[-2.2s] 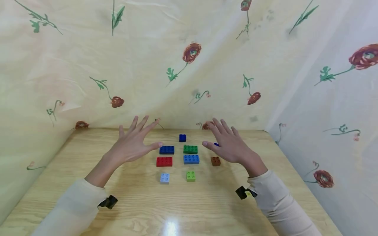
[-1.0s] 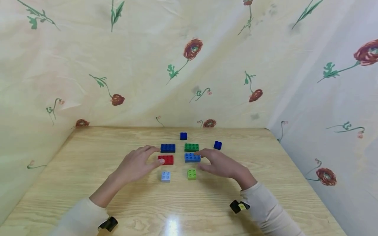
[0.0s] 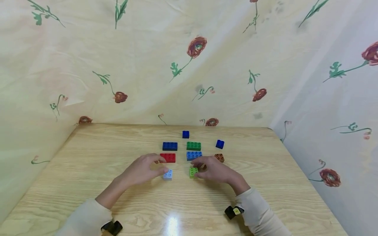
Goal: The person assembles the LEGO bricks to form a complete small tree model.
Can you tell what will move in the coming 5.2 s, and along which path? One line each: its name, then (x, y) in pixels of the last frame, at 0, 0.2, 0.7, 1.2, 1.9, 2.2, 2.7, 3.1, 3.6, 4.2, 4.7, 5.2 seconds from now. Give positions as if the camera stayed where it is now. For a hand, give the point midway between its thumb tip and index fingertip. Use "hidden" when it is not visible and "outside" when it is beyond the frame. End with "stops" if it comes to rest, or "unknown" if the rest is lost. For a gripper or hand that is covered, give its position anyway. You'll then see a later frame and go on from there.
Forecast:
pale blue square brick: (168, 175) (169, 174) (168, 174) (171, 173) (175, 173) (175, 176) stops
lime green square brick: (193, 172) (194, 172) (194, 172) (192, 170) (181, 169) (178, 170) stops
left hand: (173, 166) (174, 170) (172, 175) (176, 174) (180, 175) stops
right hand: (199, 171) (199, 172) (200, 172) (198, 171) (187, 170) (183, 171) (183, 172) (184, 172) (185, 171) (185, 172) (193, 166) (221, 151)

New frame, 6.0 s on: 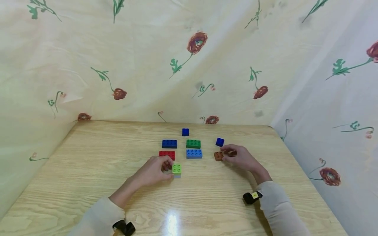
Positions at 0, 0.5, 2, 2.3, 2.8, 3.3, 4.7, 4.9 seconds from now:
brown square brick: (219, 156) (218, 155) (182, 164) (178, 167) stops
left hand: (180, 172) (180, 172) (181, 172) (180, 173) (182, 166) (181, 167) (178, 161) (175, 153)
right hand: (228, 154) (227, 155) (189, 165) (185, 167) stops

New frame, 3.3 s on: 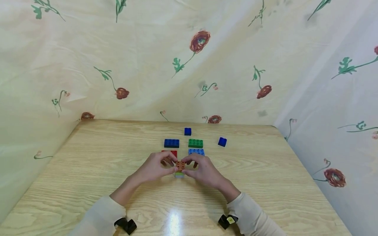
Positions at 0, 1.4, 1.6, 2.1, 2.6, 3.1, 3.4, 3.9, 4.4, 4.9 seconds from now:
left hand: (183, 167) (181, 160) (178, 152) (179, 154) (180, 155) (179, 155) (180, 157) (184, 161) stops

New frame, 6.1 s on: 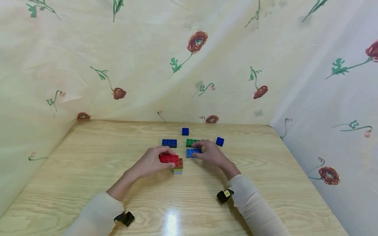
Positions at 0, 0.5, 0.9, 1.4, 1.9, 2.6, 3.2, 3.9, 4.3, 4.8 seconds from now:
medium blue long brick: (193, 153) (194, 153) (194, 152) (194, 151) (191, 156) (188, 159) stops
left hand: (182, 161) (182, 161) (182, 161) (182, 161) (182, 161) (182, 161) (182, 161) (182, 161) (176, 161) (172, 161)
right hand: (198, 151) (197, 153) (197, 152) (197, 152) (194, 157) (189, 159) stops

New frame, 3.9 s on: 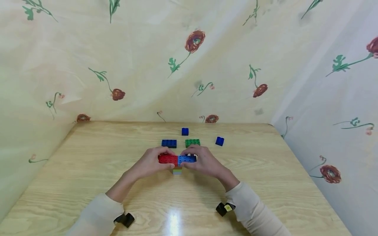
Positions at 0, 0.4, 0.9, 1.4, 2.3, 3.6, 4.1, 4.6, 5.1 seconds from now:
green long brick: (193, 143) (193, 143) (193, 143) (193, 143) (192, 143) (192, 141) (182, 147) (176, 154) (173, 156)
left hand: (181, 161) (175, 161) (172, 161) stops
right hand: (187, 161) (186, 161) (186, 161) (201, 140) (203, 142) (204, 142) (195, 148) (188, 154) (186, 156)

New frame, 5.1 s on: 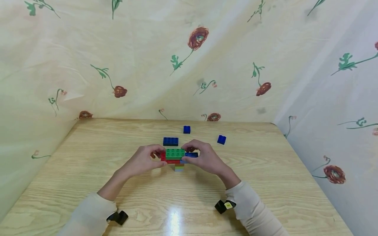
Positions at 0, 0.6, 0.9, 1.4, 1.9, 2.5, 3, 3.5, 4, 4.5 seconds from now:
right hand: (188, 155) (188, 155) (188, 155) (187, 156) (187, 156) (189, 157) (187, 155) (187, 154) (202, 142) (218, 132)

